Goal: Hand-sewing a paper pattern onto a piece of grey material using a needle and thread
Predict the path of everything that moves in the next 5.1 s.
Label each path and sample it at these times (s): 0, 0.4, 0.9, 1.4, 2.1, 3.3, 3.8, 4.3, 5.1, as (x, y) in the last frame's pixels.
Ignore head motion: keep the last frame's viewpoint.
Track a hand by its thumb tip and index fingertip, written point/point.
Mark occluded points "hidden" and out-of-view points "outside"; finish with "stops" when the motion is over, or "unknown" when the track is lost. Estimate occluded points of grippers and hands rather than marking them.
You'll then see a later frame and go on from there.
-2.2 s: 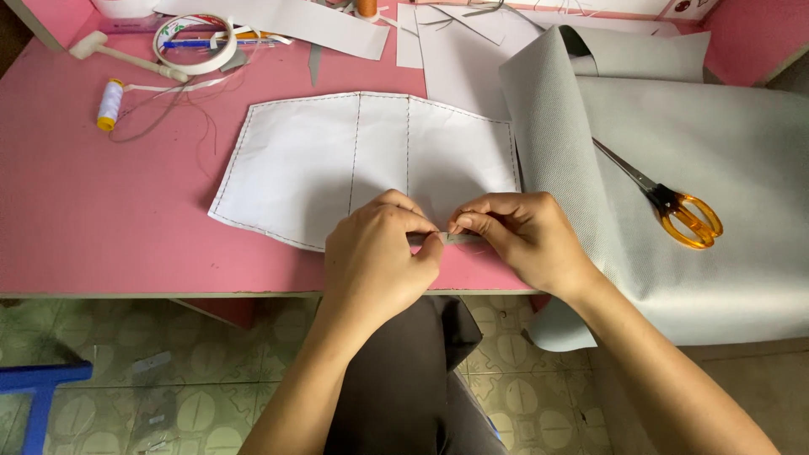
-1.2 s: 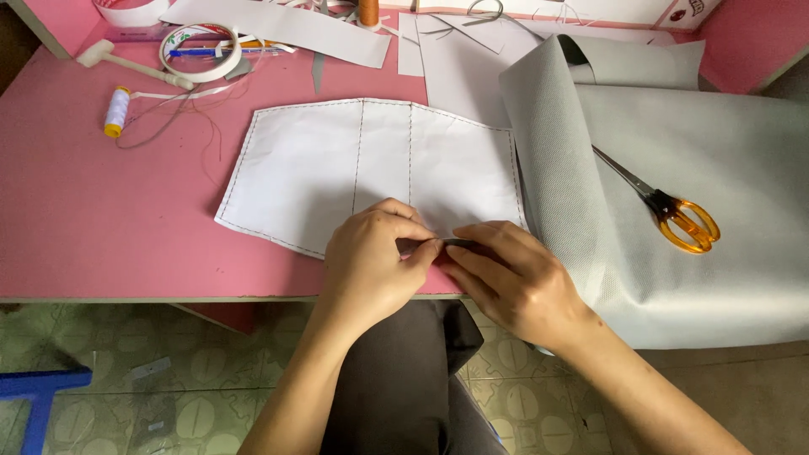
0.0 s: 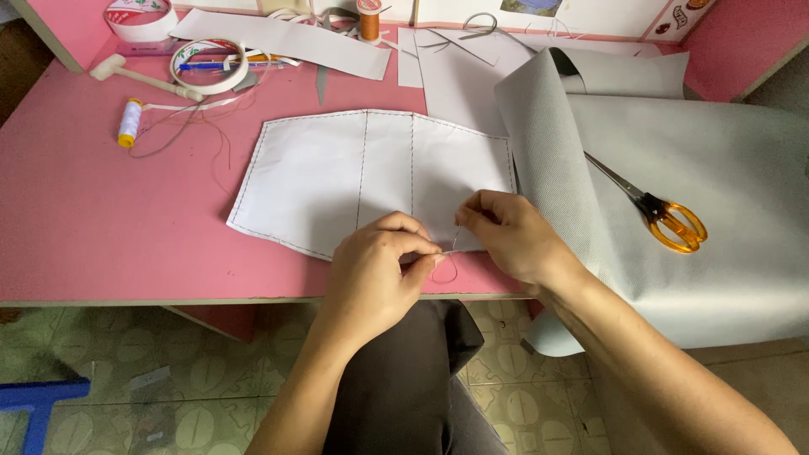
sewing needle with thread: (455, 236) (450, 238) (490, 195) (460, 206) (444, 227) (447, 242) (448, 242) (446, 249) (446, 251)
left hand: (430, 257)/(439, 256) (430, 258)/(433, 262) (429, 260)/(430, 270) (429, 266)/(434, 273) (435, 264)/(438, 265) (419, 258)/(423, 268) (415, 257)/(427, 260) (419, 250)/(429, 256) (426, 253)/(431, 254)
right hand: (462, 215)/(454, 221) (456, 222)/(450, 232) (500, 193)/(491, 206) (473, 229)/(458, 220) (454, 239)/(437, 223) (449, 240)/(455, 239) (445, 238)/(449, 240) (445, 230)/(445, 241) (457, 259)/(451, 255)

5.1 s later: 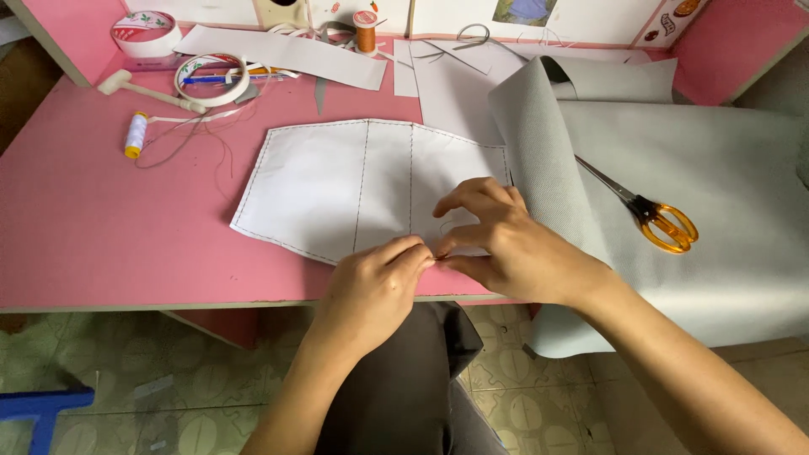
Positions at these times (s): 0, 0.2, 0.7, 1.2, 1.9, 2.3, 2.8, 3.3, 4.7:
sewing needle with thread: (440, 257) (446, 244) (436, 257) (443, 263) (474, 239) (489, 227) (543, 181) (465, 222) (443, 249)
left hand: (421, 259)/(426, 260) (422, 261)/(428, 259) (420, 257)/(427, 260) (416, 247)/(423, 251) (412, 240)/(422, 244) (426, 246)/(428, 249) (434, 264)/(435, 266) (433, 266)/(443, 267) (424, 260)/(430, 258)
right hand: (451, 265)/(444, 261) (449, 235)/(441, 230) (461, 258)/(457, 263) (450, 274)/(451, 258) (472, 261)/(458, 268) (496, 235)/(488, 234) (546, 186)/(540, 178) (475, 230)/(468, 212) (446, 238)/(448, 250)

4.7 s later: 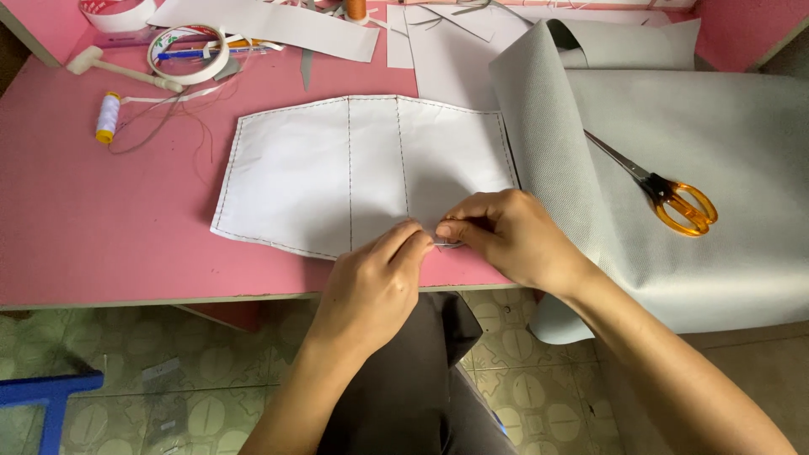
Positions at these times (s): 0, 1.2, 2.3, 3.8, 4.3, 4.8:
left hand: (417, 248)/(423, 246) (429, 238)/(427, 231) (426, 236)/(426, 234) (428, 229)/(428, 225) (425, 236)/(428, 230) (424, 242)/(429, 237)
right hand: (440, 224)/(443, 237) (451, 214)/(449, 225) (456, 254)/(444, 246) (447, 250)/(443, 244) (446, 240)/(448, 237) (448, 240)/(461, 232)

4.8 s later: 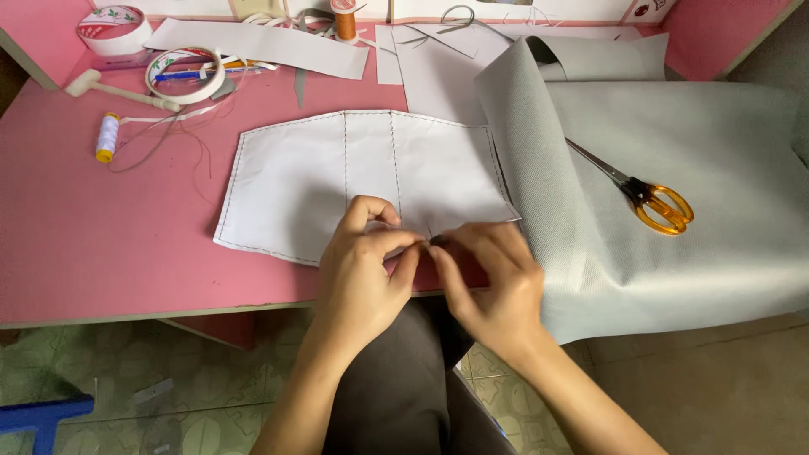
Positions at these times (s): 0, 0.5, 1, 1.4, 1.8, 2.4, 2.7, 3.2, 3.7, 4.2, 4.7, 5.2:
sewing needle with thread: (430, 231) (433, 226) (471, 175) (445, 153) (444, 157) (435, 179) (426, 222) (423, 245) (423, 245) (427, 257) (423, 253) (492, 225)
left hand: (416, 249)/(421, 243) (420, 261)/(420, 261) (419, 266)/(419, 267) (421, 267)/(421, 276) (442, 262)/(450, 254) (426, 267)/(424, 237) (424, 263)/(427, 261) (420, 264)/(421, 267) (417, 255)/(417, 257) (418, 251)/(415, 259) (413, 244)/(411, 250) (413, 242)/(412, 246)
right hand: (439, 245)/(450, 237) (433, 215)/(430, 231) (475, 171)/(466, 182) (454, 178)/(443, 139) (452, 176)/(449, 157) (438, 191)/(436, 179) (433, 213)/(420, 221) (430, 240)/(422, 240) (425, 240)/(418, 245) (426, 234)/(422, 238) (435, 255)/(425, 259) (496, 229)/(494, 228)

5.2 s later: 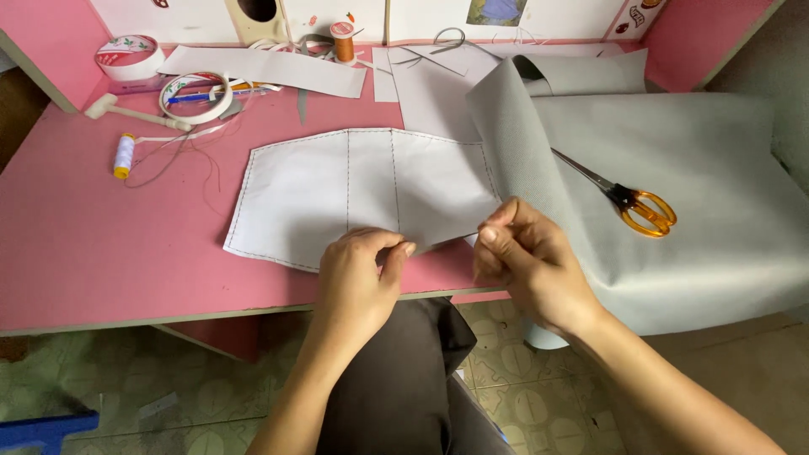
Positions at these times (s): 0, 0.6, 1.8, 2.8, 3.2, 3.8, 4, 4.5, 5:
sewing needle with thread: (482, 226) (430, 206) (413, 241) (414, 246) (418, 256) (416, 253) stops
left hand: (409, 245)/(409, 249) (408, 264)/(415, 265) (409, 263)/(412, 263) (406, 263)/(410, 263) (408, 258)/(405, 262) stops
right hand: (486, 230)/(483, 229) (442, 209)/(428, 203) (421, 238)/(416, 246) (421, 241)/(417, 247) (416, 242)/(408, 245) (422, 242)/(418, 242) (420, 244)/(416, 244) (421, 259)/(409, 262) (420, 245)/(415, 245)

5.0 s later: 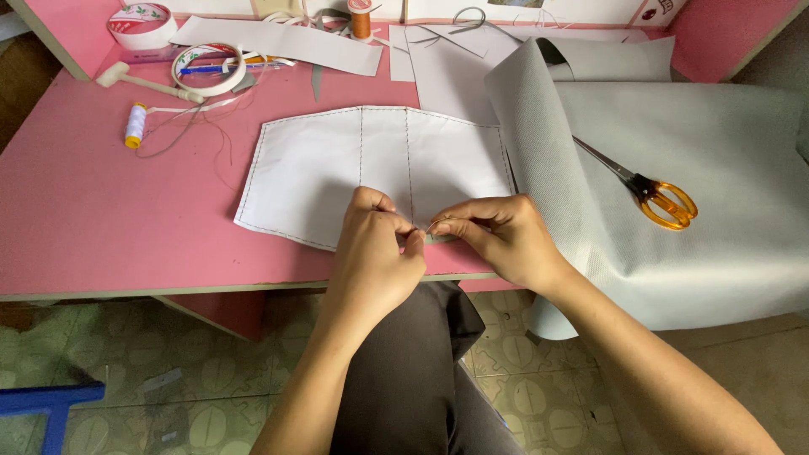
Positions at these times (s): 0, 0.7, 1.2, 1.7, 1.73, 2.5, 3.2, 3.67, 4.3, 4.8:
sewing needle with thread: (427, 230) (430, 231) (428, 232) (426, 253) (428, 253) (432, 243) (448, 219) (458, 202) (471, 178) (426, 195)
left hand: (421, 238)/(418, 238) (418, 238)/(418, 235) (419, 237)/(418, 238) (416, 238)/(414, 235) (416, 238)/(414, 236) (419, 243)/(419, 243) (416, 247)/(413, 249) stops
right hand: (436, 223)/(431, 222) (436, 225)/(430, 221) (437, 227)/(431, 223) (428, 258)/(421, 254) (430, 265)/(427, 257) (437, 232)/(441, 229) (463, 178)/(454, 189) (423, 225)/(423, 230) (471, 181)/(473, 188) (428, 204)/(443, 198)

